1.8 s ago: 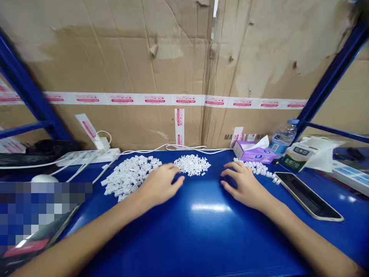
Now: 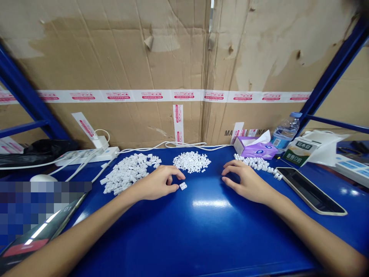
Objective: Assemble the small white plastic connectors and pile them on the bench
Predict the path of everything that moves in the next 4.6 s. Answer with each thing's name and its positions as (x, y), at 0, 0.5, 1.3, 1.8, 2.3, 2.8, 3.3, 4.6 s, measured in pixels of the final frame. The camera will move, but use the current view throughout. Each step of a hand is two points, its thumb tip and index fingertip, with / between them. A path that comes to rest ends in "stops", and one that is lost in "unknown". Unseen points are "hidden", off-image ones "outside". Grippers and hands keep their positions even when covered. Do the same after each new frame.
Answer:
white plastic connector housing: (183, 185) (191, 190) (199, 182) (198, 178) (192, 180) (195, 183) (196, 184) (198, 186)
small white plastic insert: hidden hidden (203, 170) (205, 173) (206, 174) (201, 175) (199, 180) (199, 184)
left hand: (178, 187)/(184, 183) (192, 192)/(192, 186) (195, 185)/(197, 184) (195, 182)/(197, 180) (188, 183)/(190, 182) (191, 186)/(193, 183) (193, 187)/(195, 185) (195, 189)/(198, 188)
right hand: (224, 178)/(222, 178) (218, 178)/(215, 176) (209, 173)/(202, 172) (210, 174)/(207, 177) (211, 176)/(208, 177) (205, 179)/(197, 177) (200, 183)/(195, 180) (200, 186)/(200, 188)

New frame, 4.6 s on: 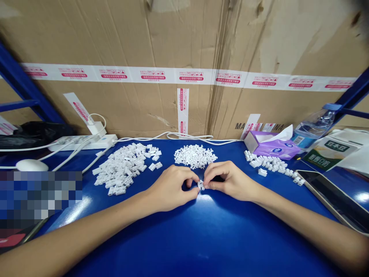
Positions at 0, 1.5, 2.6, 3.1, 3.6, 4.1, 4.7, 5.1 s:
white plastic connector housing: (201, 185) (200, 185) (200, 182) (203, 177) stops
left hand: (198, 188)/(200, 187) (196, 188)/(198, 187) (196, 185)/(199, 185) (195, 182)/(198, 180) (194, 182)/(198, 180) (193, 180)/(196, 179) (182, 167)/(185, 166) (183, 164)/(188, 159)
right hand: (204, 186)/(203, 189) (205, 192)/(203, 188) (205, 187)/(203, 186) (208, 181)/(203, 176) (206, 181)/(202, 174) (206, 181)/(205, 178) stops

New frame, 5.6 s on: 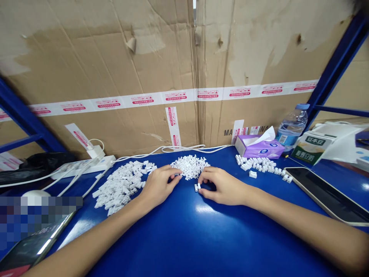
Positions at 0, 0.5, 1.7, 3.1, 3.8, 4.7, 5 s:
small white plastic insert: (180, 175) (179, 174) (191, 187) (192, 193) hidden hidden hidden
left hand: (179, 176)/(183, 173) (177, 174)/(178, 178) (192, 191)/(195, 187) (195, 199)/(194, 200) (191, 191)/(192, 200) (189, 190)/(193, 189) (188, 191)/(192, 186)
right hand: (200, 191)/(200, 188) (200, 191)/(201, 188) (200, 195)/(199, 191) (197, 198)/(195, 197) (198, 197)/(196, 194) (200, 189)/(198, 186) (199, 191)/(197, 186)

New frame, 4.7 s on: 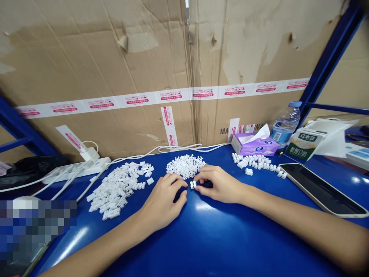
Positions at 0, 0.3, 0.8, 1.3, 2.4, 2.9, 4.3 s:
white plastic connector housing: (193, 185) (194, 186) (193, 187) (193, 187) (195, 190) (235, 166) hidden
left hand: (186, 190)/(190, 189) (185, 191)/(189, 185) (186, 199)/(188, 183) (191, 210)/(191, 183) (191, 210)/(191, 183) unknown
right hand: (197, 188)/(195, 186) (196, 191)/(194, 185) (199, 195)/(200, 176) (198, 197)/(200, 177) (200, 194)/(194, 195) (240, 168)/(232, 170) (211, 175)/(211, 176)

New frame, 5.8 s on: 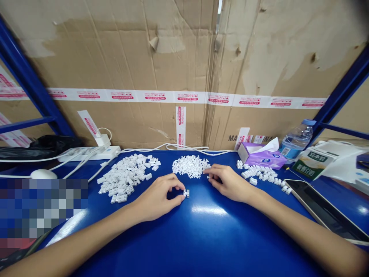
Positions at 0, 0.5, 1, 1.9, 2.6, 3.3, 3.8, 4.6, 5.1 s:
white plastic connector housing: (186, 193) (191, 203) stops
small white plastic insert: (206, 174) (197, 194) (194, 203) (194, 205) hidden hidden hidden hidden hidden
left hand: (184, 195)/(186, 193) (189, 206)/(190, 204) (190, 210)/(191, 209) stops
right hand: (211, 179)/(202, 177) (200, 196)/(190, 196) (197, 201)/(190, 207) (200, 205)/(191, 209) (198, 212)/(193, 214) (200, 211)/(199, 217) (196, 207)/(195, 209) (195, 214)/(194, 210) (196, 211)/(193, 211)

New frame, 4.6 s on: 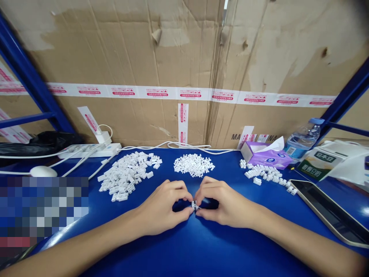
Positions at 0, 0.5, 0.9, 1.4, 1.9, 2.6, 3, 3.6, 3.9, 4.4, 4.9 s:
white plastic connector housing: (194, 205) (193, 204) (194, 204) (194, 203) (200, 191) (201, 189) (202, 188) (202, 188) (202, 188) (201, 188) (195, 198)
small white plastic insert: hidden hidden hidden hidden hidden hidden (176, 174) (173, 175) (173, 173) (177, 175) (192, 199)
left hand: (191, 208)/(194, 209) (191, 208)/(193, 208) (191, 208)/(193, 208) (191, 206)/(194, 206) (186, 194)/(191, 191) (178, 179)/(183, 173) (174, 174)/(178, 178) (173, 174)/(175, 179) (173, 175)/(176, 171) (175, 176)/(182, 177) (194, 196)/(199, 201)
right hand: (198, 214)/(197, 210) (199, 211)/(196, 211) (199, 212)/(197, 211) (200, 208)/(198, 208) (203, 194)/(202, 192) (205, 192)/(202, 189) (205, 194)/(204, 189) (205, 193)/(204, 190) (205, 194)/(205, 190) (205, 194)/(205, 190) (199, 204)/(198, 199)

